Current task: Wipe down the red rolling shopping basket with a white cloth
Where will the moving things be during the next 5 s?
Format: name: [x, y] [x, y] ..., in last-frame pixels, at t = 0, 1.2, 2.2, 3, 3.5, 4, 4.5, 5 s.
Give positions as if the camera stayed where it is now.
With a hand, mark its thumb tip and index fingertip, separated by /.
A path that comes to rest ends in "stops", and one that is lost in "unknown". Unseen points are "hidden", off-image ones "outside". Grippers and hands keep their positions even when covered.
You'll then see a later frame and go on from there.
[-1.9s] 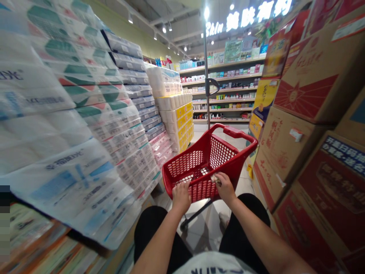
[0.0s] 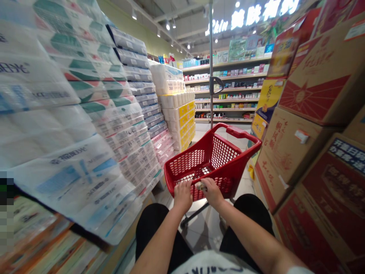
white cloth: [200, 186] [197, 187] [198, 182] [206, 181] [207, 177] [212, 168] [216, 167] [215, 170]
left hand: [189, 194]/[191, 180] [189, 193]/[191, 180] [189, 192]/[191, 178] [188, 191]/[190, 177] [188, 191]/[190, 177] [187, 191]/[190, 178] [188, 191]/[191, 177] [193, 186]/[194, 174]
right hand: [205, 189]/[199, 183] [203, 189]/[196, 186] [204, 185]/[197, 180] [211, 182]/[205, 179] [213, 180]/[206, 175] [215, 172]/[210, 166] [218, 168]/[214, 165] [218, 169]/[213, 168]

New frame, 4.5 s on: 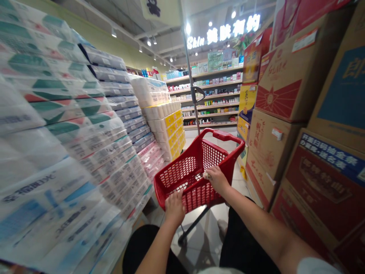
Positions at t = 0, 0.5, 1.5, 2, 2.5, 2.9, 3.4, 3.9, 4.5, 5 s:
white cloth: [206, 175] [205, 178] [198, 180] [201, 179] [209, 170] [201, 177] [200, 180] [198, 182] [201, 181] [205, 173]
left hand: [180, 206]/[182, 190] [185, 200]/[185, 186] [189, 197]/[190, 184] [189, 198]/[189, 184] [190, 198]/[191, 183] [189, 198]/[189, 183] [190, 198]/[189, 184] [189, 200]/[189, 185] stops
right hand: [208, 175]/[204, 173] [208, 177]/[203, 176] [202, 180]/[198, 180] [204, 178]/[201, 179] [208, 170]/[208, 169] [200, 178]/[198, 174] [203, 180]/[199, 176] [202, 182]/[197, 178] [205, 180]/[200, 178] [204, 173]/[201, 171]

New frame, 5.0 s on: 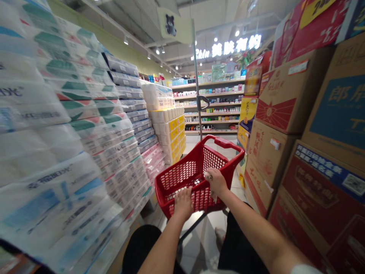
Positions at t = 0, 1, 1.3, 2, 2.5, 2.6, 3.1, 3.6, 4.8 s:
red rolling shopping basket: [197, 179] [196, 179] [195, 180] [198, 178] [194, 176] [192, 176] [194, 175] [194, 174] [188, 173]
white cloth: [208, 176] [209, 178] [199, 186] [222, 168] [207, 173] [204, 175] [222, 163] [217, 163] [194, 183]
left hand: [189, 202]/[190, 187] [188, 202]/[189, 187] [186, 203]/[187, 189] [189, 201]/[191, 186] [178, 191]/[178, 178] [184, 188]/[183, 176] [196, 186]/[198, 172] [193, 184]/[195, 170] [185, 180]/[191, 169]
right hand: [206, 175]/[204, 174] [213, 178]/[209, 178] [204, 186]/[200, 185] [224, 168]/[221, 168] [209, 172]/[208, 173] [206, 173]/[205, 173] [224, 163]/[221, 161] [219, 162]/[218, 163] [195, 182]/[191, 177]

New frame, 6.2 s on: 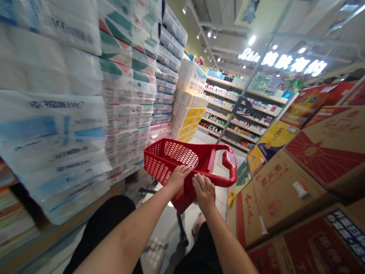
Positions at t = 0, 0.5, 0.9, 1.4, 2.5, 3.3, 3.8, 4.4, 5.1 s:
white cloth: [194, 180] [190, 190] [193, 188] [189, 194] [190, 197] [191, 199] [190, 202] [190, 194] [196, 186]
left hand: [183, 177]/[193, 168] [185, 179]/[193, 168] [184, 180]/[193, 168] [185, 180]/[193, 168] [181, 181]/[190, 168] [181, 181]/[190, 169] [181, 181]/[190, 168] [178, 182]/[188, 168] [182, 175]/[189, 161]
right hand: [196, 189]/[191, 180] [193, 192]/[188, 188] [195, 192]/[191, 186] [195, 195]/[190, 188] [194, 197]/[189, 191] [195, 200]/[190, 195] [195, 202]/[189, 199] [195, 198]/[191, 190] [201, 187]/[198, 181]

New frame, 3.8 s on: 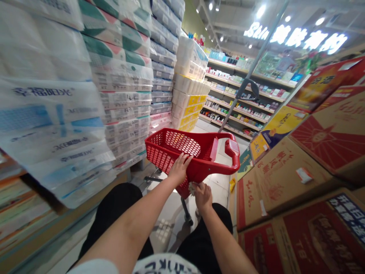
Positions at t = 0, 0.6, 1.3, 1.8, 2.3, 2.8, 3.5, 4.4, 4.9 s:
red rolling shopping basket: [188, 158] [187, 157] [188, 152] [188, 150] [189, 150] [189, 150] [189, 150] [188, 152] [188, 154]
white cloth: [193, 188] [192, 181] [198, 173] [197, 168] [199, 167] [198, 170] [200, 167] [208, 159] [204, 166]
left hand: [183, 169]/[192, 157] [180, 170]/[189, 156] [184, 163]/[191, 150] [184, 161]/[191, 148] [184, 161]/[191, 149] [183, 162]/[191, 149] [184, 162]/[192, 150] [183, 164]/[191, 151] [183, 167]/[192, 153]
right hand: [197, 188]/[192, 185] [197, 184]/[193, 177] [203, 175]/[200, 168] [201, 170]/[198, 163] [204, 170]/[201, 162] [204, 172]/[200, 165] [205, 171]/[202, 164] [215, 160]/[211, 153] [207, 170]/[203, 165]

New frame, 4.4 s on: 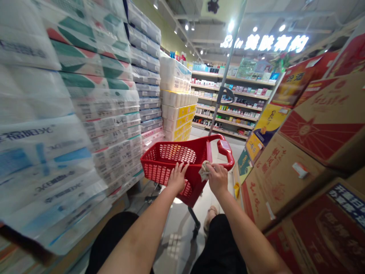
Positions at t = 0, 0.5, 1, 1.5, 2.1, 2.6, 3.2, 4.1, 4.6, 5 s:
white cloth: [204, 170] [203, 178] [201, 186] [199, 191] [200, 194] [198, 196] [197, 199] [198, 194] [197, 191] [199, 188]
right hand: [212, 170]/[207, 164] [206, 182]/[201, 178] [205, 188]/[199, 184] [203, 192]/[198, 189] [204, 195]/[199, 191] [203, 199]/[198, 195] [201, 201]/[198, 197] [204, 196]/[199, 191] [202, 192]/[198, 185] [204, 191]/[200, 183]

